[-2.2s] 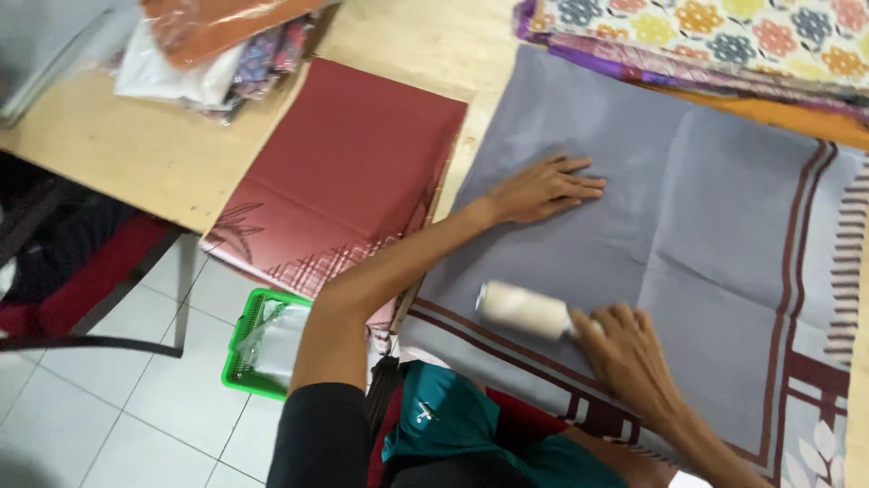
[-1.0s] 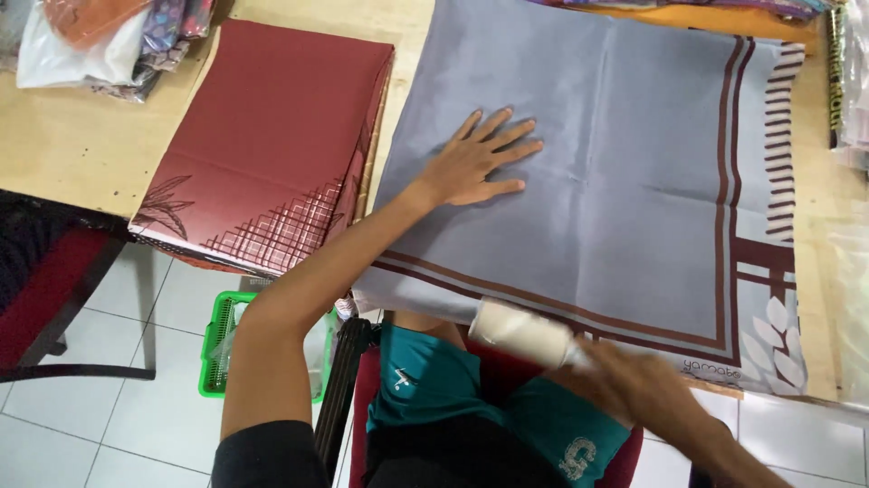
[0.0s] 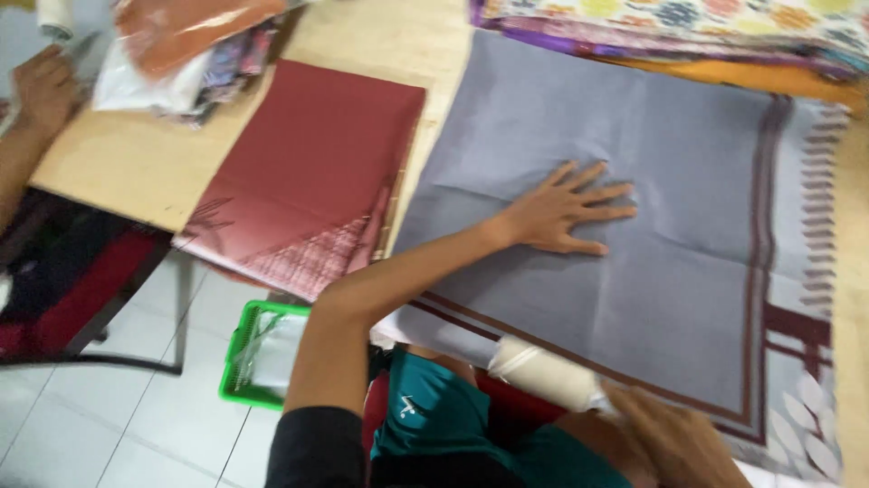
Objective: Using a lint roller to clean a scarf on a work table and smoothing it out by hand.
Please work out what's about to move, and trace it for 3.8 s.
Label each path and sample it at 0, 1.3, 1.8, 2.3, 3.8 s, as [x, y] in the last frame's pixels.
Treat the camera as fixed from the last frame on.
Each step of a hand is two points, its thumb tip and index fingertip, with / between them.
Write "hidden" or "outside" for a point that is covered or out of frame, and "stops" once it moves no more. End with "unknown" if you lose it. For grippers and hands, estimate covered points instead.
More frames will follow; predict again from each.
white lint roller: [554, 378] [498, 379] [657, 458] outside [439, 298]
left hand: [608, 251]/[639, 208] [466, 325]/[472, 310] [457, 326]/[467, 299] [457, 310]/[462, 295] [484, 201]/[518, 163]
right hand: [629, 425]/[602, 387] [490, 407]/[488, 413] [591, 440]/[601, 439] [644, 484]/[631, 473] [482, 335]/[478, 314]

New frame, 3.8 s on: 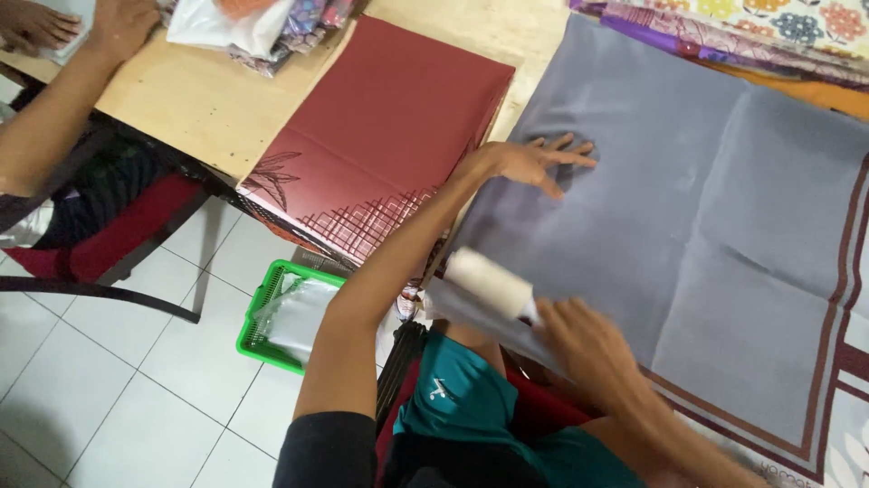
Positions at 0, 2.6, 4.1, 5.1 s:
white lint roller: [498, 289] [624, 438] outside outside
grey scarf with maroon border: [690, 237] [727, 252] [671, 245] [706, 248]
left hand: [557, 196]/[599, 162] [481, 285]/[491, 281] [509, 283]/[489, 250] [460, 251]/[460, 245]
right hand: [539, 332]/[538, 311] [610, 454]/[598, 454] outside outside

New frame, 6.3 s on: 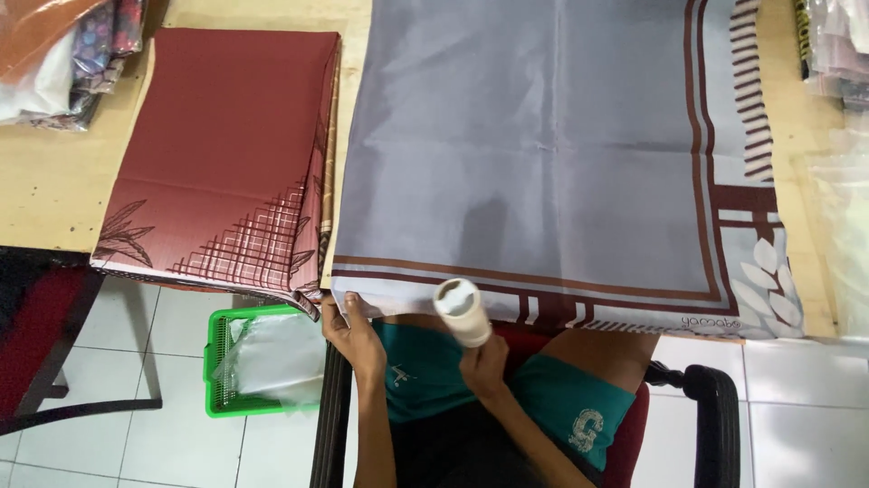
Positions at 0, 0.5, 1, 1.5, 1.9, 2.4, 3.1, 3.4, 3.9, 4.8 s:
white lint roller: [464, 316] [646, 354] [703, 356] [762, 359] [858, 385] [612, 339] [703, 375] [708, 358] [652, 299] [800, 278]
grey scarf with maroon border: [554, 149] [548, 151] [540, 155] [535, 150] [535, 155] [552, 148] stops
left hand: [349, 295]/[358, 296] [345, 294]/[349, 304] [347, 295]/[342, 323] [332, 301]/[309, 303] [364, 311]/[328, 311] [619, 315]/[621, 251] [624, 307]/[641, 238] [662, 280]/[700, 243] [674, 204]/[711, 173] [680, 197]/[714, 158]
right hand: [473, 331]/[468, 337] [583, 352]/[578, 352] [648, 359]/[650, 355] [693, 362]/[683, 351] [752, 387]/[735, 382] [602, 353]/[578, 350] [672, 393]/[644, 379] [654, 368]/[643, 357] [659, 362]/[667, 355] [759, 332]/[786, 325]

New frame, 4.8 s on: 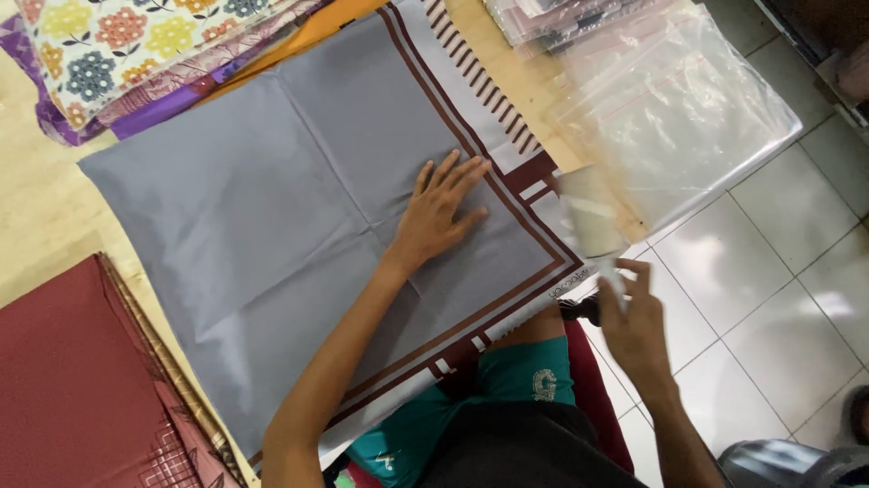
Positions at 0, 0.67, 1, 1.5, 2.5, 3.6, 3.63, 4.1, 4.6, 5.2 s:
white lint roller: [595, 221] [575, 156] [538, 172] [406, 235] [488, 174] [426, 197] [433, 190] outside outside [397, 171]
grey scarf with maroon border: [369, 229] [369, 229] [369, 229] [369, 229] [369, 229] [369, 229] [369, 229] [387, 209] [396, 216] [376, 220]
left hand: [485, 204]/[487, 161] [466, 173]/[472, 137] [443, 152]/[452, 117] [388, 172]/[384, 134] [436, 274]/[396, 223] [300, 273]/[277, 251] [263, 253]/[234, 236] [126, 162]/[113, 144] [108, 159]/[114, 158] [369, 267]/[332, 212]
right hand: [595, 279]/[607, 260] [580, 217]/[590, 197] [550, 231]/[559, 208] [463, 242]/[447, 225] [535, 209]/[521, 193] [469, 205]/[459, 182] [473, 197]/[462, 173] [430, 30]/[428, 14] outside [437, 153]/[427, 143]

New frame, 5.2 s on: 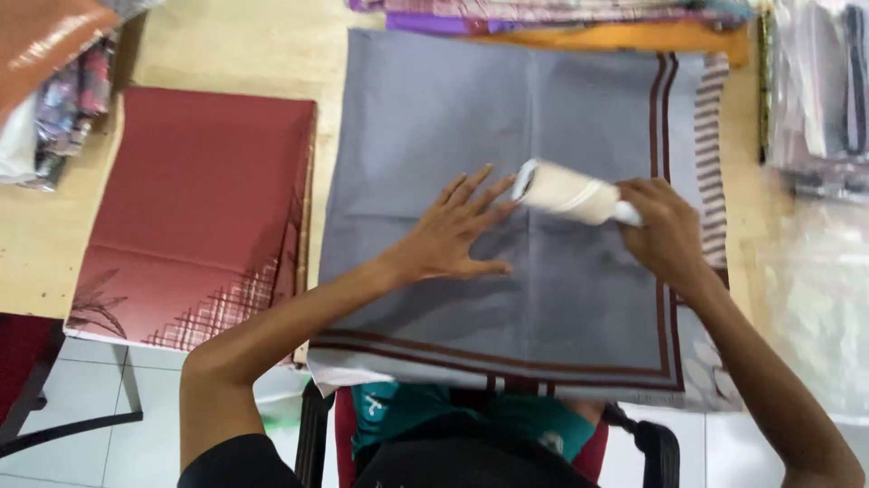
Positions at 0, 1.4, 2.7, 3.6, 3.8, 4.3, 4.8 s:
white lint roller: [576, 195] [541, 354] [362, 374] [275, 170] [277, 166] [274, 179] [349, 235]
grey scarf with maroon border: [530, 221] [530, 221] [530, 221] [523, 221] [522, 218] [515, 239] [511, 245]
left hand: [507, 258]/[512, 193] [527, 248]/[548, 196] [386, 194]/[406, 164] [318, 267]/[312, 264] [317, 286]/[312, 285] [311, 366]/[300, 363] [313, 370]/[293, 369]
right hand: [625, 205]/[623, 192] [578, 397]/[575, 378] [408, 365]/[402, 357] [326, 191]/[344, 186] [329, 190]/[348, 183] [324, 199]/[322, 184] [393, 265]/[392, 246]

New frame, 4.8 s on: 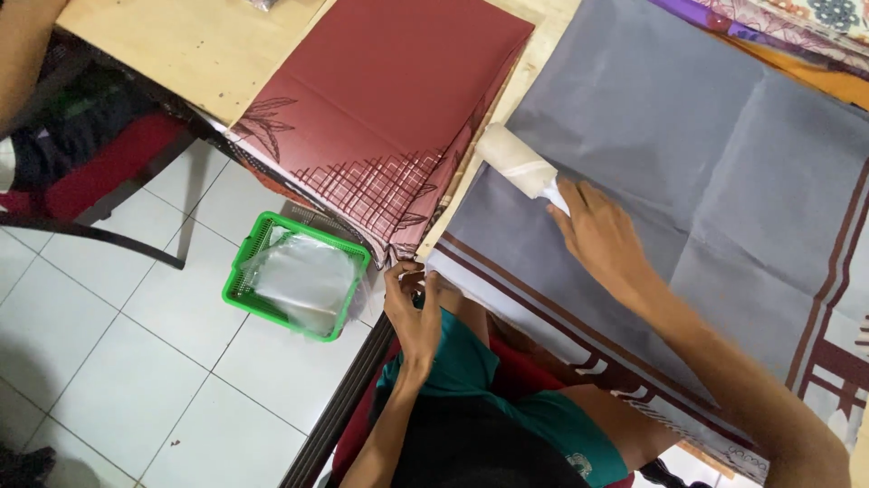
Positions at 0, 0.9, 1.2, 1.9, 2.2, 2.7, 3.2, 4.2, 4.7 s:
white lint roller: [523, 165] [479, 262] [501, 267] [532, 297] [539, 323] [740, 420] [489, 358] [583, 407] [573, 411]
left hand: [431, 275]/[412, 265] [530, 172]/[558, 137] [523, 172]/[564, 137] [528, 212]/[557, 174] [522, 260]/[541, 221] [524, 260]/[543, 218] [530, 296]/[551, 236] [470, 253]/[534, 257] [460, 271]/[538, 271]
right hand: [552, 211]/[558, 194] [523, 301]/[520, 290] [546, 315]/[543, 293] [549, 386]/[545, 350] [528, 381]/[529, 372] [689, 452]/[709, 467] [490, 399]/[511, 382] [574, 400]/[567, 392] [566, 426]/[568, 419]

